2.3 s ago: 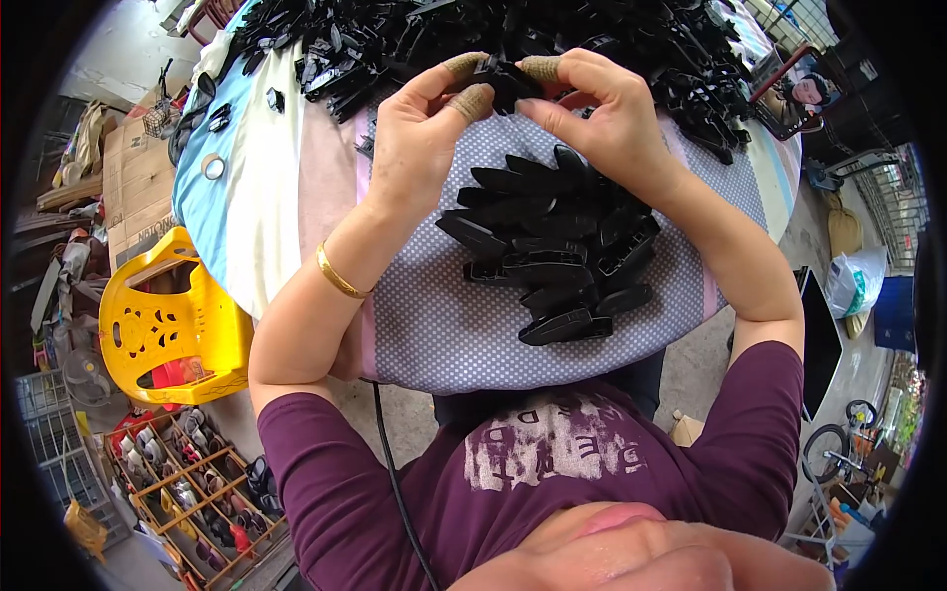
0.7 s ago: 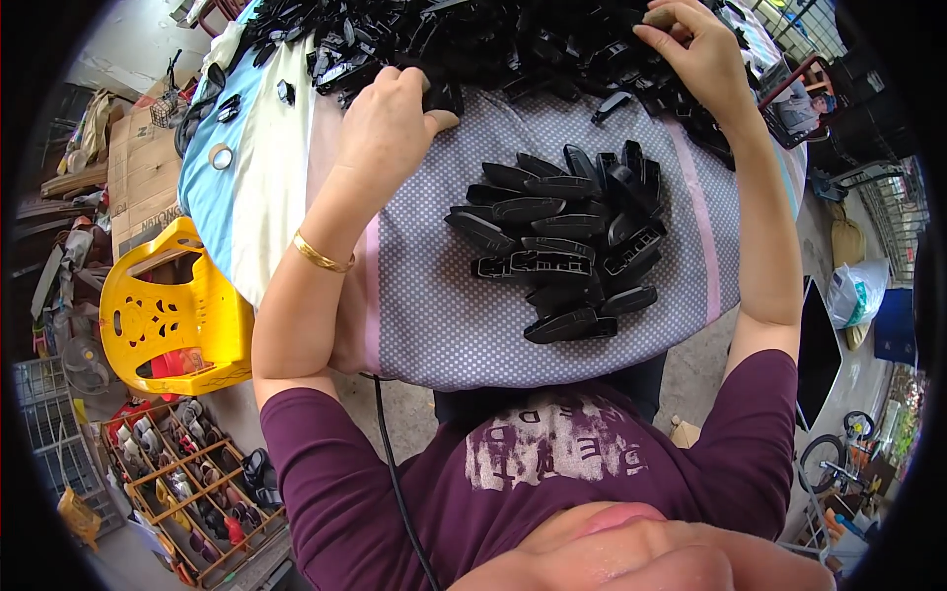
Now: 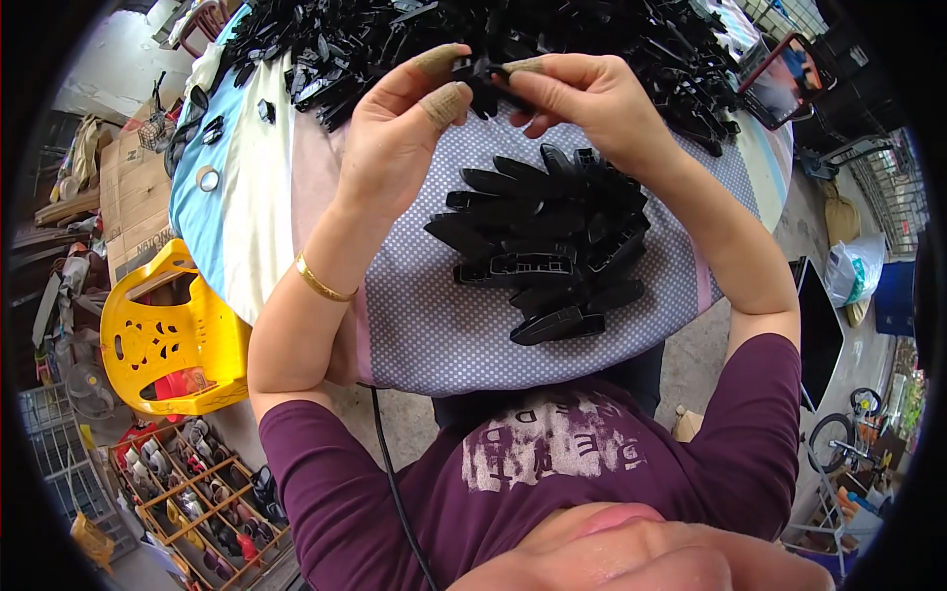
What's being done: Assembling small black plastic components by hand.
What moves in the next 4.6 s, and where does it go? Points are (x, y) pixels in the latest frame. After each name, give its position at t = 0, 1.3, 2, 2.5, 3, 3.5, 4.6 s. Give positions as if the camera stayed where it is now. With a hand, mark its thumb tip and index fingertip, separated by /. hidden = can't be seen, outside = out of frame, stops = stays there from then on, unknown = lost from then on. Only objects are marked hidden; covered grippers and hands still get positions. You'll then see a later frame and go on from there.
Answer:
black plastic clip: (482, 81) hidden (435, 248) stops
black plastic clip: hidden hidden (526, 85) (503, 81) (502, 80) (511, 94) hidden
left hand: (465, 98)/(463, 52) (534, 184)/(552, 127) (496, 101)/(505, 69) (484, 87)/(489, 60) (489, 92)/(481, 54) (493, 87)/(497, 48) (522, 143)/(516, 127)
right hand: (517, 89)/(498, 79) (620, 63)/(604, 46) (536, 102)/(535, 72) (526, 105)/(513, 62) (529, 108)/(521, 68) (507, 121)/(507, 88) (581, 79)/(582, 62)

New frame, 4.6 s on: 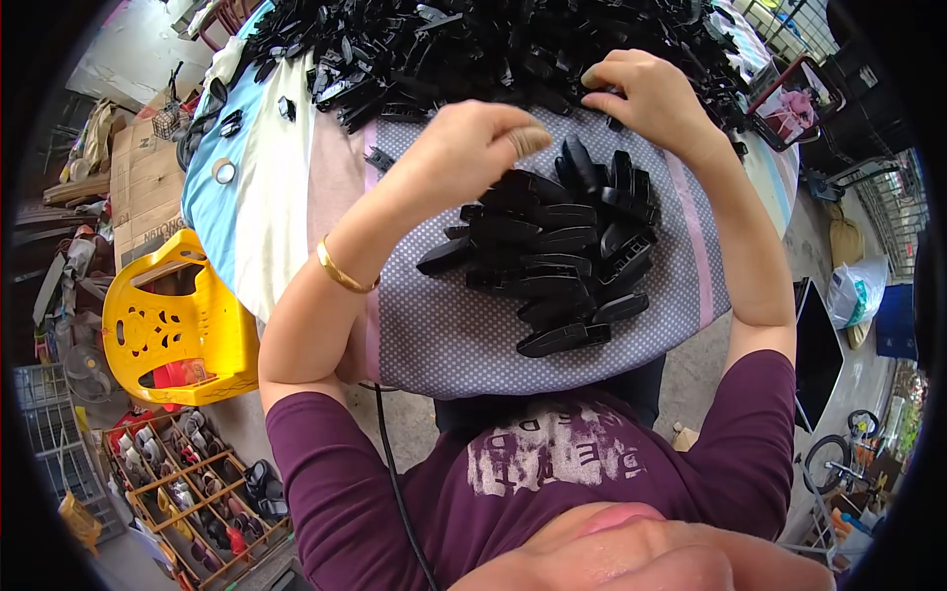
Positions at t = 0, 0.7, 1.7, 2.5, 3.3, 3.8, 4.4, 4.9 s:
black plastic clip: hidden (539, 88) (522, 95) (584, 160) stops
black plastic clip: hidden hidden hidden hidden hidden (545, 73) (555, 89) (540, 88)
left hand: (535, 156)/(528, 140) (514, 110)/(517, 81) (505, 87)/(509, 57) (553, 141)/(545, 49) (622, 108)/(625, 84) (532, 90)/(529, 55) (531, 80)/(533, 46) (545, 104)/(548, 61)
right hand: (593, 95)/(595, 78) (571, 86)/(568, 67) (534, 111)/(536, 79) (620, 51)/(609, 36) (643, 58)/(641, 40) (555, 99)/(552, 61) (546, 107)/(553, 86) (560, 128)/(538, 72)

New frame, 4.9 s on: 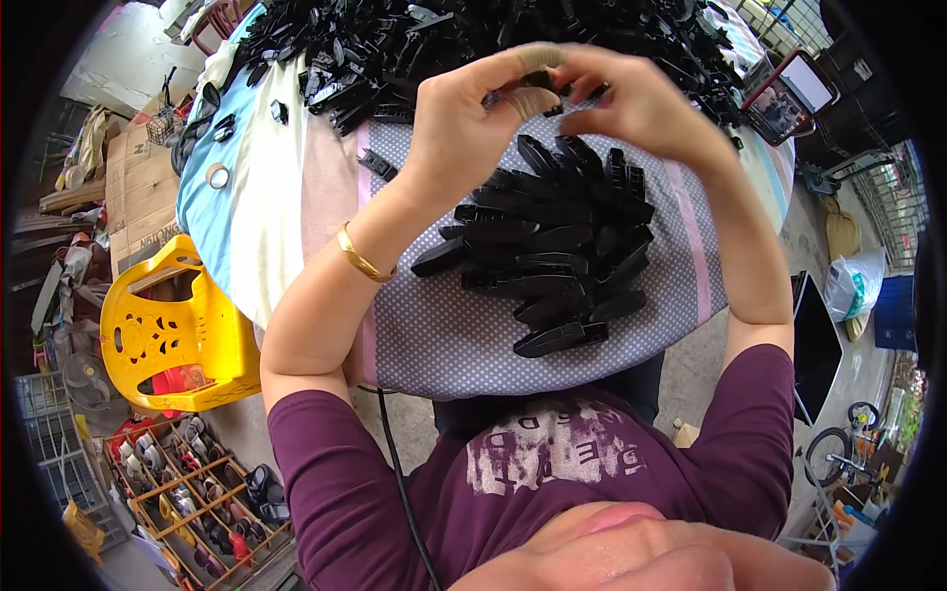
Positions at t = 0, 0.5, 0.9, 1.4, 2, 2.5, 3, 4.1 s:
black plastic clip: (542, 86) (597, 152) (632, 204) stops
left hand: (546, 101)/(550, 58) (578, 189)/(580, 155) (529, 72)/(546, 52) (548, 93)/(539, 54) (549, 71)/(545, 52) (545, 80)/(558, 59) (581, 145)/(600, 80) (531, 53)/(546, 37)
right hand: (561, 125)/(539, 69) (659, 50)/(655, 30) (607, 50)/(597, 30) (566, 75)/(549, 68) (551, 87)/(554, 64) (545, 114)/(548, 82) (648, 38)/(648, 23) (572, 76)/(563, 40)

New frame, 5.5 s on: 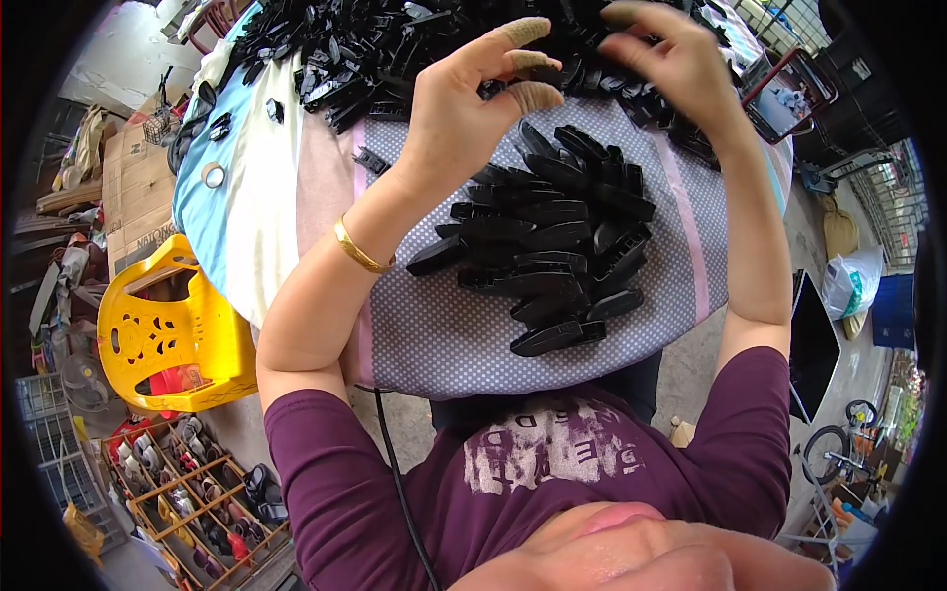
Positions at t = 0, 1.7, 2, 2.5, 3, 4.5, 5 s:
left hand: (544, 89)/(547, 32) (514, 61)/(532, 41) (511, 65)/(529, 44) (523, 73)/(530, 45) (533, 63)/(549, 40) (469, 78)/(492, 59) (523, 82)/(521, 59)
right hand: (615, 48)/(609, 17) (560, 63)/(540, 68) (558, 65)/(540, 66) (550, 75)/(547, 59) (536, 107)/(529, 95) (651, 81)/(627, 64) (587, 48)/(568, 28)

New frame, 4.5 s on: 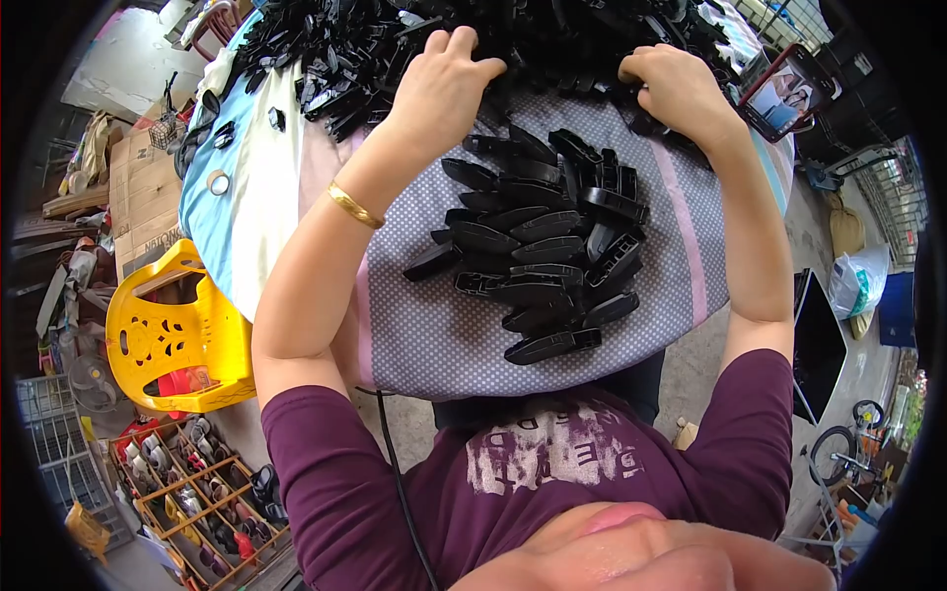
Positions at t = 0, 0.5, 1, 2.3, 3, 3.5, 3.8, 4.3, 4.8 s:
black plastic clip: hidden (534, 62) (524, 68) (532, 91) (480, 144) (443, 185) stops
left hand: (469, 84)/(491, 65) (520, 88)/(518, 65) (487, 65)/(492, 48) (515, 85)/(530, 60) (484, 107)/(487, 84) (474, 104)/(496, 86) (500, 68)/(509, 52) (520, 84)/(520, 53) (524, 87)/(522, 54)
right hand: (650, 83)/(626, 66) (583, 52)/(565, 33) (550, 83)/(542, 46) (522, 127)/(520, 104) (534, 103)/(542, 80) (561, 74)/(543, 46) (561, 66)/(540, 36) (549, 75)/(526, 59) (545, 78)/(532, 68)

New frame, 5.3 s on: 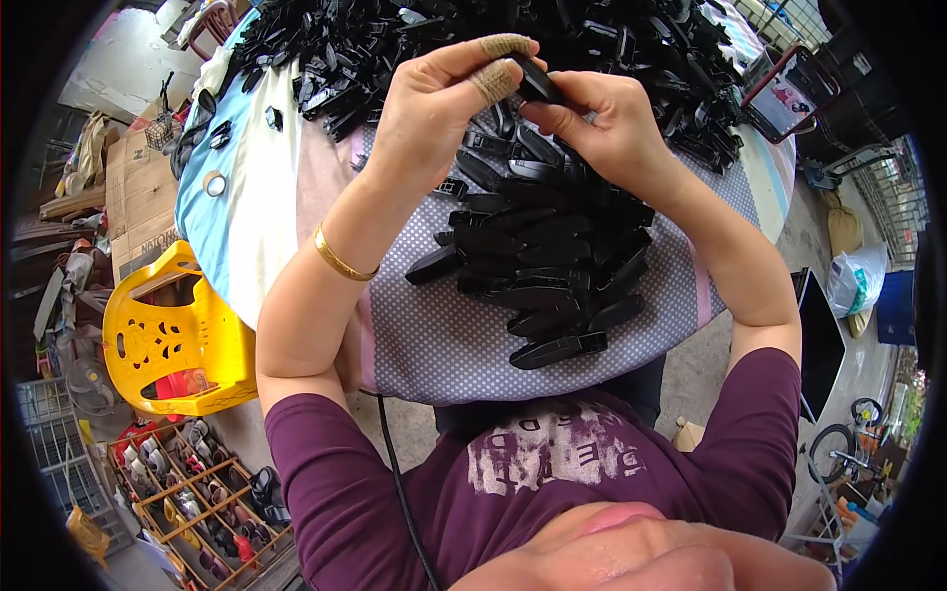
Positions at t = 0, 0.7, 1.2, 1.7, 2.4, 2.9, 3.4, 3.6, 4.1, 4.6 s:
black plastic clip: hidden hidden (490, 97) (505, 91) (515, 103) (533, 134) hidden hidden hidden hidden
black plastic clip half: hidden hidden hidden hidden hidden (474, 113) (494, 121) (491, 121) (495, 91) (508, 97)
black plastic clip half: hidden hidden hidden hidden hidden hidden hidden (620, 85) (577, 51) (534, 89)
left hand: (511, 68)/(525, 42) (429, 125)/(450, 107) (470, 89)/(493, 69) (496, 110)/(490, 62) (486, 102)/(502, 65) (364, 159)/(372, 118) (493, 136)/(479, 114) (497, 133)/(485, 111) (510, 109)/(506, 90) (519, 122)/(522, 82)
right hand: (530, 117)/(528, 92) (527, 119)/(503, 96) (515, 97)/(502, 83) (528, 89)/(509, 86) (510, 137)/(511, 104) (544, 147)/(506, 120) (558, 121)/(532, 114) (629, 93)/(594, 65) (565, 68)/(561, 27) (522, 114)/(514, 74)

